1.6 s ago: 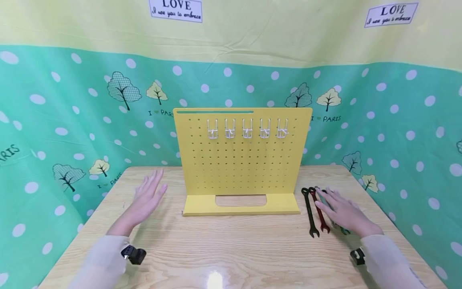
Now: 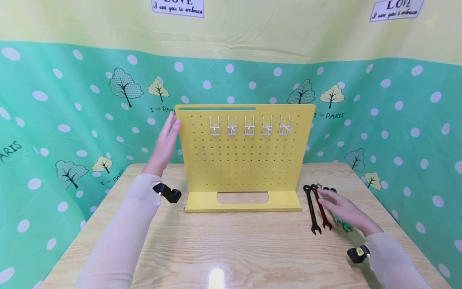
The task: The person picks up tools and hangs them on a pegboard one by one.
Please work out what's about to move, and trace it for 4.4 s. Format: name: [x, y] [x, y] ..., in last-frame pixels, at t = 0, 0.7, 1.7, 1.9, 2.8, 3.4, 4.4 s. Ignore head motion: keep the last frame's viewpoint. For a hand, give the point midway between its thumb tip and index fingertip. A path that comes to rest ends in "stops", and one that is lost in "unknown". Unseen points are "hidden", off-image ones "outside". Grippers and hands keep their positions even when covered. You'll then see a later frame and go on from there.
left hand: [170, 114] [174, 102] [177, 104] stops
right hand: [318, 195] [316, 199] [310, 204] [309, 204] [312, 206] [311, 206] [312, 197]

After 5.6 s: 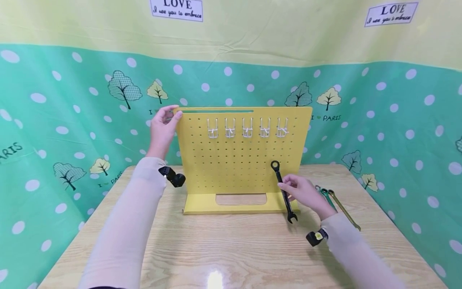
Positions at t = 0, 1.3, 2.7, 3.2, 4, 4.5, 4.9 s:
black wrench: [284, 192] [229, 166] [216, 157] stops
right hand: [278, 186] [221, 161] [211, 155] [211, 153] [219, 158] [229, 162] [247, 171]

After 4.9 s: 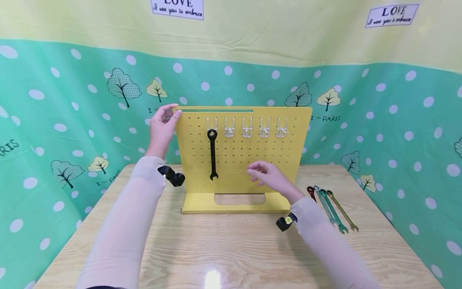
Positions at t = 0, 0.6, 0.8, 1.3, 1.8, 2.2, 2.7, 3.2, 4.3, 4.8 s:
right hand: [246, 171] [274, 182] [284, 185] [306, 193] [315, 200] [316, 203] [314, 203] [315, 206] [315, 203] [316, 202]

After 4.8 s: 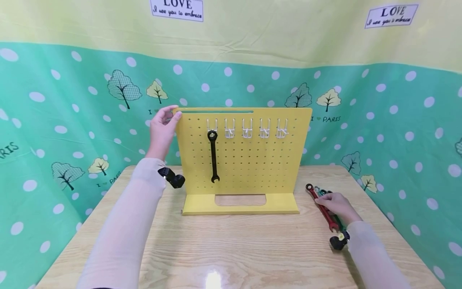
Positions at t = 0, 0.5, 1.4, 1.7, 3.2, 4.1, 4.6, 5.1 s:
red wrench: [322, 207] [322, 205] [312, 189] [303, 186] [247, 162] [239, 159] [232, 156] [232, 155]
right hand: [317, 203] [317, 200] [308, 183] [298, 180] [241, 158] [234, 155] [228, 153] [229, 151]

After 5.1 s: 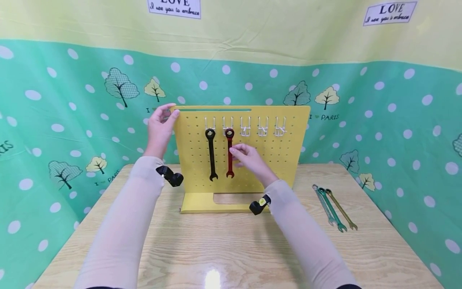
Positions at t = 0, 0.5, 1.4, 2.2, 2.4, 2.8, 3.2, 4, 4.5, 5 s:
right hand: [227, 150] [230, 152] [242, 163] [268, 176] [277, 178] [297, 184] [310, 188] [322, 198] stops

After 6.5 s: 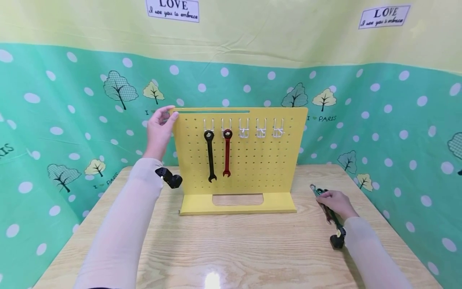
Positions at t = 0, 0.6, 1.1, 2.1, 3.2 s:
silver wrench: [322, 204] [319, 204] [323, 204] [322, 201] [309, 183]
right hand: [319, 201] [318, 205] [317, 203] [320, 196] [305, 178]

